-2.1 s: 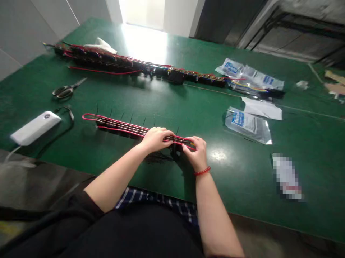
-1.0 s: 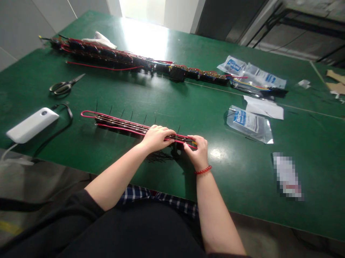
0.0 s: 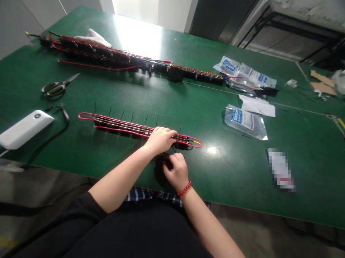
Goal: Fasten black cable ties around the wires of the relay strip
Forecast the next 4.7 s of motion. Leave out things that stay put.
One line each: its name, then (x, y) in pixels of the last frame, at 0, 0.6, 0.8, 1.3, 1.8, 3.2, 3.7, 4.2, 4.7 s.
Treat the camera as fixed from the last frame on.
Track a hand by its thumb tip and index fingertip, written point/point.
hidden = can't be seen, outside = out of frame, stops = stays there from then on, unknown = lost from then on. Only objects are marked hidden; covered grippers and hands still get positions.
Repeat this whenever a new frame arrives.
black cable tie: hidden hidden hidden hidden hidden (175, 157) (202, 162) (208, 155) (201, 154)
right hand: (165, 161)/(165, 161) (166, 161)/(163, 161) (163, 163)/(162, 162) (157, 161)/(157, 162) (162, 159)/(158, 160) (176, 158)/(178, 161) (202, 163)/(203, 167) (206, 153)/(205, 153) (198, 155)/(200, 158)

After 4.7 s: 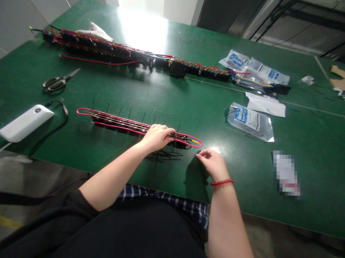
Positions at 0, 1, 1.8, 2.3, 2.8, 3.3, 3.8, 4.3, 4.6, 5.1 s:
black cable tie: (199, 154) (200, 149) hidden hidden hidden (203, 144) (203, 145) (202, 144) (201, 145) (206, 144)
right hand: (197, 154)/(199, 157) (201, 148)/(203, 147) unknown

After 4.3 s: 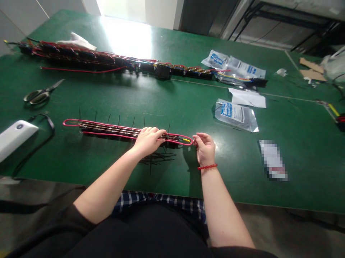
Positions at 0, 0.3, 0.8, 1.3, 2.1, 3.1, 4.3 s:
black cable tie: (193, 141) (192, 142) (196, 141) (177, 128) (168, 133) stops
right hand: (195, 136)/(198, 134) (195, 136)/(197, 134) (201, 131)/(204, 130) (179, 118)/(181, 117) (169, 130)/(167, 131) (172, 132)/(170, 133) (169, 134)/(169, 131)

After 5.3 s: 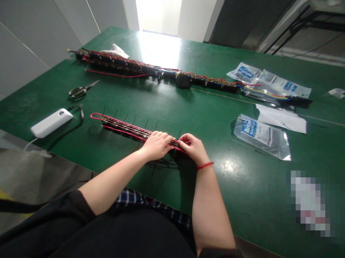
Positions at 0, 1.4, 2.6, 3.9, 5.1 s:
left hand: (172, 146)/(174, 140) (173, 146)/(174, 140) (171, 150)/(177, 151) (175, 146)/(175, 147) (176, 143)/(175, 145)

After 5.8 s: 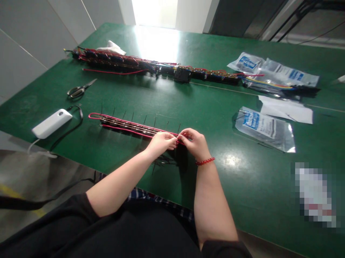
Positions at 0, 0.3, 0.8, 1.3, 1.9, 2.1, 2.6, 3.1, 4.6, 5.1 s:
black cable tie: (178, 138) (178, 138) (177, 138) (177, 138) (177, 138) (177, 138) (176, 138) (176, 138) (173, 142) (177, 148)
left hand: (180, 138)/(178, 142) (180, 139)/(178, 142) (179, 139)/(178, 142) (179, 139)/(177, 142) (181, 139)/(177, 142) (180, 139)/(177, 142) (178, 139)/(175, 138) (177, 140)/(176, 139) (170, 142)/(173, 142) (174, 148)/(177, 149)
right hand: (180, 135)/(180, 136) (179, 137)/(179, 136) (179, 137)/(177, 137) (177, 138)/(176, 138) (178, 138)/(177, 140) (178, 138)/(177, 140) (178, 139)/(176, 141) (178, 139)/(175, 140) (186, 131)/(182, 131) (178, 141)/(175, 147)

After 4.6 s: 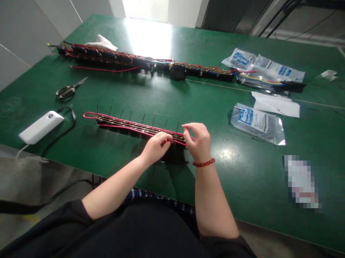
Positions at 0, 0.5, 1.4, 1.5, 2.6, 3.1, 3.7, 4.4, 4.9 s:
black cable tie: (172, 141) (176, 147) (174, 143) (174, 143) (174, 146) (175, 147) (173, 146) stops
left hand: (169, 141)/(173, 141) (174, 146)/(177, 147) (172, 139)/(172, 136) stops
right hand: (186, 130)/(181, 130) (178, 140)/(175, 146) (172, 146)/(174, 149) (172, 146)/(174, 149) (173, 149)/(174, 152) (178, 146)/(178, 152) (186, 146)/(191, 135) (187, 145)/(189, 136) (185, 145)/(188, 137)

